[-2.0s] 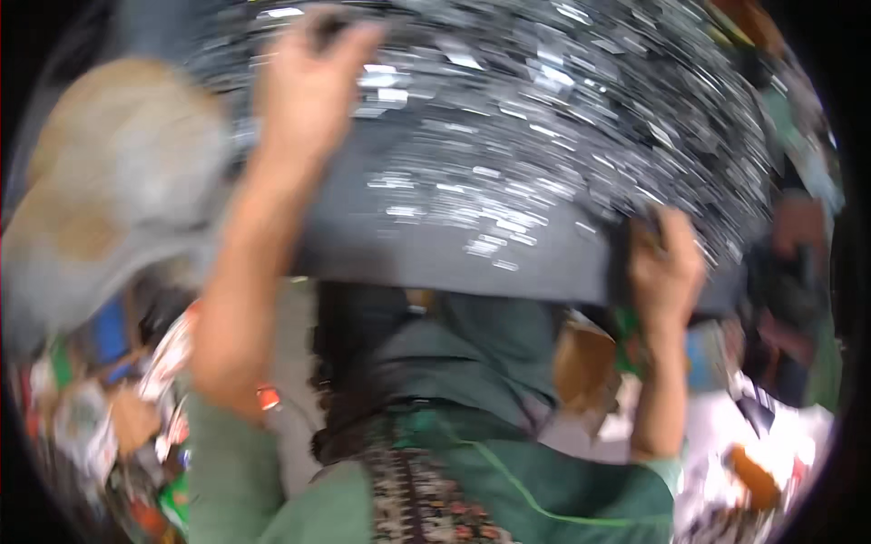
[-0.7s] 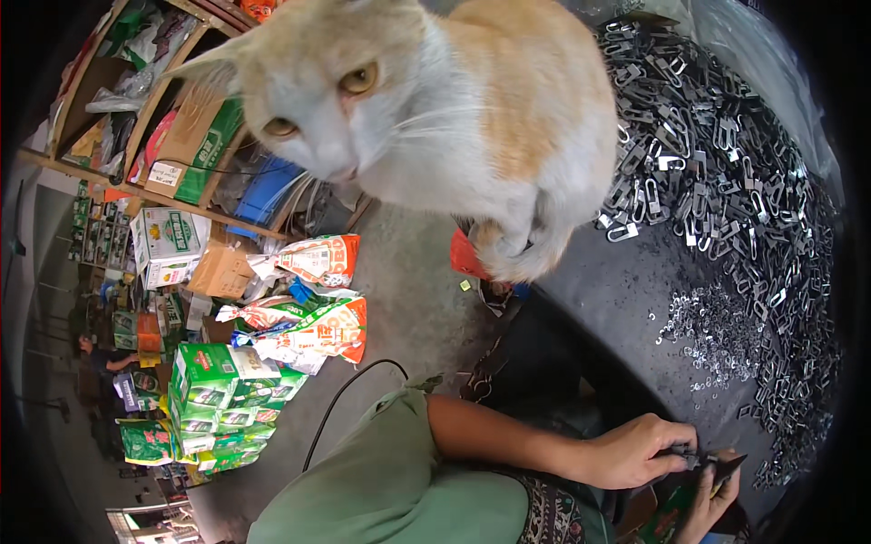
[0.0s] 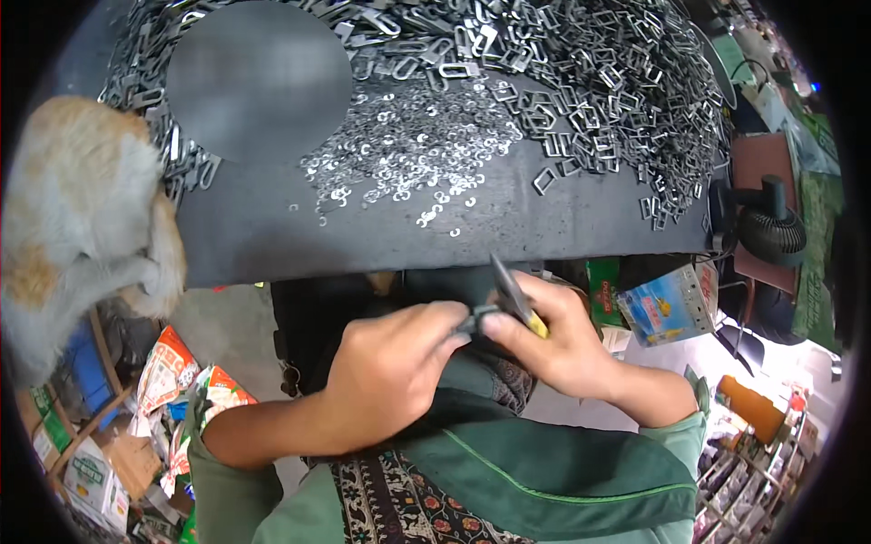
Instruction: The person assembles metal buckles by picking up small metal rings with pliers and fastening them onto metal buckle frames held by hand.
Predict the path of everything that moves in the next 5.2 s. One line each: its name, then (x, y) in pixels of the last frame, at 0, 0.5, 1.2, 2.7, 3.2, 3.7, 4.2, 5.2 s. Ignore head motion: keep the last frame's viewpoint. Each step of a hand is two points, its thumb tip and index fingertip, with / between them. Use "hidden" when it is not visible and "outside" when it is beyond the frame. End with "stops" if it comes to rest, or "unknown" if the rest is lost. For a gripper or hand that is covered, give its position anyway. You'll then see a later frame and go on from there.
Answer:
yellow-handled needle-nose pliers: (516, 299) (540, 188) (523, 270) (575, 185) (541, 290) (522, 299) (555, 317) (505, 246)
metal buckle hook: (457, 328) (408, 327) (416, 302) hidden hidden hidden hidden hidden
rectangular metal buckle frame: (485, 318) (444, 317) (451, 302) hidden hidden hidden hidden hidden
metal buckle hook: hidden hidden hidden (416, 305) (455, 309) (446, 316) (477, 331) (418, 335)
rectangular metal buckle frame: hidden hidden hidden hidden (510, 283) (491, 292) (517, 317) (451, 335)
left hand: (454, 323)/(465, 302) (417, 332)/(434, 310) (424, 311)/(435, 296) (420, 303)/(435, 296) (467, 308)/(489, 280) (459, 324)/(464, 313) (478, 334)/(479, 336) (433, 343)/(446, 329)
right hand: (479, 328)/(491, 323) (539, 213)/(558, 190) (529, 308)/(542, 239) (595, 200)/(584, 174) (517, 296)/(536, 284) (489, 307)/(510, 296) (506, 335)/(532, 315) (514, 269)/(527, 233)

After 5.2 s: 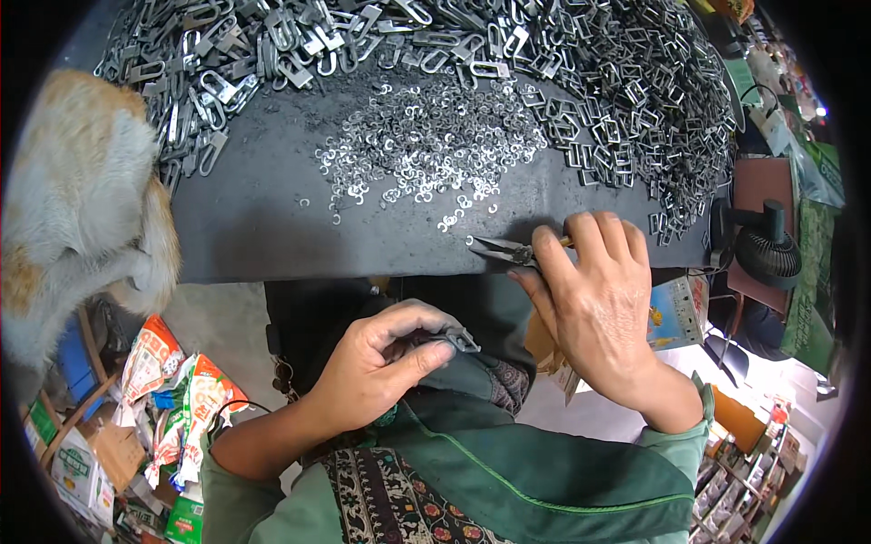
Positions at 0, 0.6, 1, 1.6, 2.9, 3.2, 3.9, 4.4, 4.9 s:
yellow-handled needle-nose pliers: (524, 254) (523, 244) (522, 240) (523, 289) (543, 262) (565, 237) (575, 121) (584, 219) (581, 342)
metal buckle hook: (430, 340) (427, 328) (426, 331) (421, 319) hidden hidden hidden hidden hidden
rectangular metal buckle frame: (464, 341) (459, 328) (459, 331) (455, 314) hidden hidden hidden hidden hidden
metal buckle hook: hidden hidden hidden hidden hidden hidden (238, 52) (422, 266) (510, 344)
small C-shaped metal ring: (470, 241) (470, 241) (466, 238) (444, 306) hidden hidden hidden hidden hidden
left hand: (447, 349)/(459, 336) (442, 344)/(450, 325) (443, 343)/(451, 327) (433, 330)/(441, 315) unknown
right hand: (530, 278)/(548, 243) (537, 271)/(545, 225) (541, 265)/(542, 221) (534, 304)/(549, 257) (539, 280)/(558, 254) (560, 248)/(581, 229) (566, 114)/(593, 124) (599, 234)/(603, 221) (543, 353)/(559, 337)

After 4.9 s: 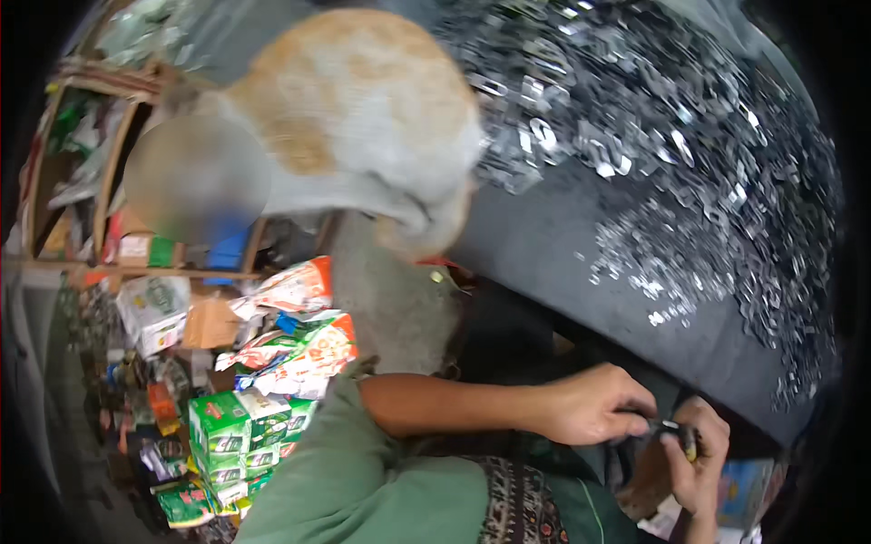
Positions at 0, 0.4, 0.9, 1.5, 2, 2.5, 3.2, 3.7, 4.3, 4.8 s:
yellow-handled needle-nose pliers: (687, 439) (669, 396) (661, 365) (672, 317) (674, 376) (666, 406) (752, 289) (695, 390) (658, 392) (679, 336)
metal buckle hook: (642, 420) (624, 407) (589, 378) (581, 355) (603, 369) (598, 387) hidden hidden hidden hidden
rectangular metal buckle frame: (668, 427) (642, 410) (615, 382) (602, 358) (624, 378) (617, 399) hidden hidden hidden hidden
metal buckle hook: hidden hidden hidden hidden hidden hidden (601, 382) (635, 380) (592, 401) (587, 398)
rectangular metal buckle frame: hidden hidden hidden hidden hidden hidden hidden (664, 380) (616, 406) (606, 412)
left hand: (642, 432)/(642, 423) (608, 416)/(620, 406) (592, 391)/(611, 382) (585, 368)/(595, 355) (612, 379)/(612, 377) (600, 399)/(609, 393) (600, 386)/(613, 382) (635, 375)/(637, 382) (594, 407)/(612, 403) (589, 410)/(604, 406)
right hand: (660, 437)/(675, 430) (628, 432)/(638, 418) (643, 386)/(674, 360) (669, 340)/(692, 323) (667, 394)/(696, 360) (669, 422)/(690, 401) (744, 298)/(759, 309) (660, 390)/(669, 384) (640, 407)/(668, 383) (675, 356)/(696, 341)

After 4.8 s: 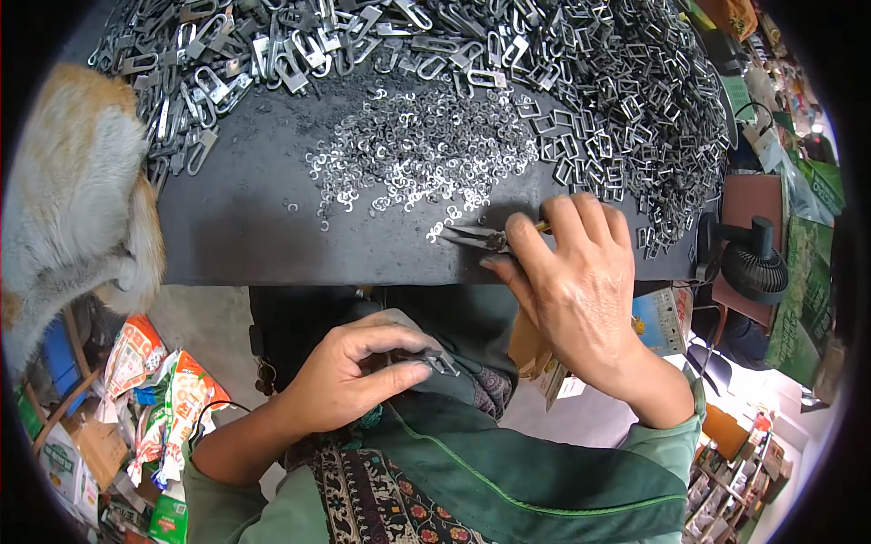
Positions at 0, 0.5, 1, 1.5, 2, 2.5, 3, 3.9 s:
yellow-handled needle-nose pliers: (498, 241) (495, 230) (518, 210) (500, 214) (505, 285) (490, 327) (565, 311) (522, 113)
metal buckle hook: (411, 358) (407, 355) (408, 310) (406, 331) (399, 314) (400, 339) hidden hidden
rectangular metal buckle frame: (444, 363) (441, 353) (439, 310) (439, 332) (432, 314) (432, 338) hidden hidden
small C-shaped metal ring: hidden hidden (452, 212) (447, 218) (435, 307) hidden hidden hidden
left hand: (421, 370)/(438, 357) (422, 367)/(428, 349) (418, 321)/(430, 312) (421, 344)/(428, 325) (409, 328)/(422, 314) (411, 343)/(418, 326) (308, 28)/outside (148, 54)/(192, 27)
right hand: (502, 264)/(524, 240) (510, 258)/(516, 216) (537, 239)/(554, 205) (516, 234)/(527, 201) (514, 322)/(531, 252) (494, 343)/(514, 302) (603, 322)/(597, 279) (538, 123)/(545, 122)

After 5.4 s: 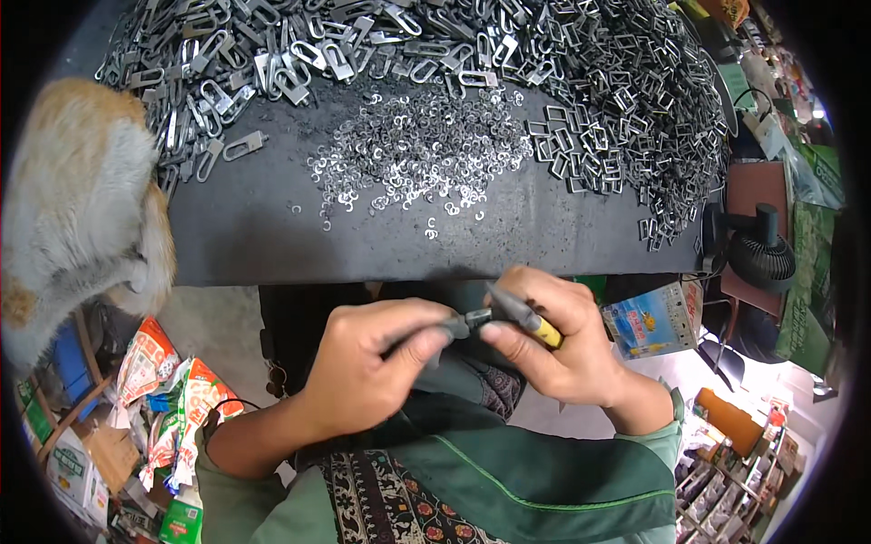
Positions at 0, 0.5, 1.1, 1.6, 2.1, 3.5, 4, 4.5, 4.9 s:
yellow-handled needle-nose pliers: (523, 316) (507, 229) (485, 212) (512, 263) (517, 280) (559, 154) (525, 301) (512, 314) (504, 274)
metal buckle hook: (442, 330) (415, 347) (403, 337) (408, 304) (418, 301) hidden hidden hidden hidden
rectangular metal buckle frame: (479, 318) (449, 340) (434, 331) (439, 300) (449, 298) hidden hidden hidden hidden
metal buckle hook: hidden hidden hidden hidden hidden (423, 350) (452, 318) (440, 327) (414, 324)
rectangular metal buckle frame: hidden hidden hidden hidden hidden hidden (487, 305) (474, 320) (446, 313)
small C-shaped metal ring: (430, 234) (430, 234) (431, 231) (435, 286) hidden hidden hidden hidden hidden
left hand: (448, 332)/(460, 334) (420, 350)/(442, 330) (411, 344)/(426, 330) (409, 315)/(417, 296) (430, 305)/(437, 290) (432, 361)/(453, 299) (459, 322)/(470, 312) (455, 340)/(447, 339) (426, 327)/(428, 330)
right hand: (484, 331)/(490, 312) (540, 238)/(527, 202) (525, 202)/(502, 180) (542, 253)/(527, 222) (546, 282)/(535, 243) (551, 162)/(574, 158) (487, 311)/(500, 298) (471, 328)/(485, 321) (497, 298)/(505, 260)

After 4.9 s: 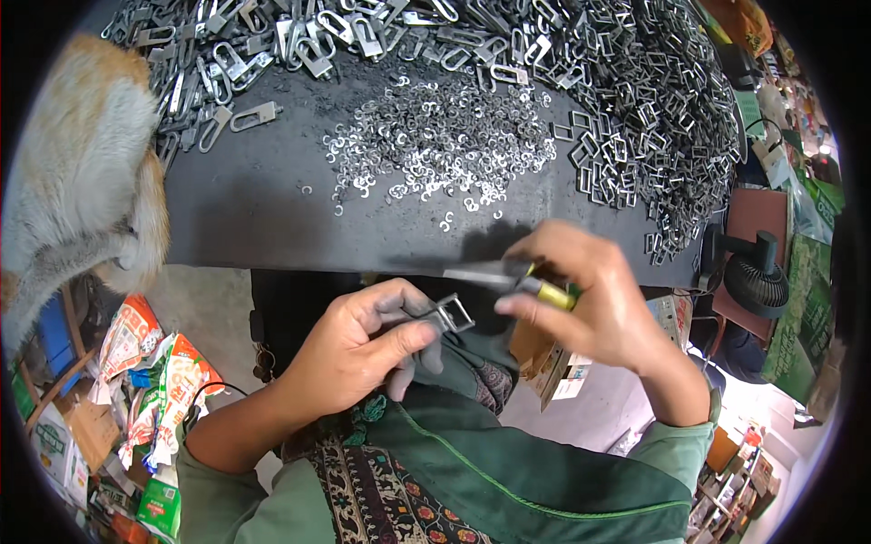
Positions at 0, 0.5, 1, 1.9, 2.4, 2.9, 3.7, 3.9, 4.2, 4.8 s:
yellow-handled needle-nose pliers: (517, 277) (519, 342) (523, 239) (514, 267) (506, 293) (477, 299) (570, 124) (569, 151) (553, 263) (552, 312)
metal buckle hook: (421, 322) (450, 347) (410, 334) (399, 302) (407, 308) hidden hidden hidden hidden hidden
rectangular metal buckle frame: (455, 313) (485, 345) (441, 323) (434, 300) (440, 308) hidden hidden hidden hidden hidden
metal buckle hook: hidden hidden hidden hidden hidden hidden (223, 165) (302, 221) (449, 305) (465, 334)
rectangular metal buckle frame: hidden hidden hidden hidden hidden hidden hidden hidden (510, 274) (502, 316)
left hand: (433, 326)/(434, 328) (460, 397)/(454, 376) (420, 335)/(431, 326) (414, 313)/(424, 294) (422, 319)/(429, 300) (339, 51)/(370, 32) (207, 172)/(238, 163) (270, 210)/(276, 198) (456, 311)/(474, 300) (481, 337)/(477, 340)
right hand: (509, 302)/(520, 264) (491, 357)/(498, 355) (533, 269)/(544, 227) (549, 255)/(541, 218) (527, 293)/(529, 260) (488, 317)/(500, 284) (576, 138)/(587, 127) (580, 165)/(590, 151) (517, 276)/(526, 269) (503, 321)/(518, 313)

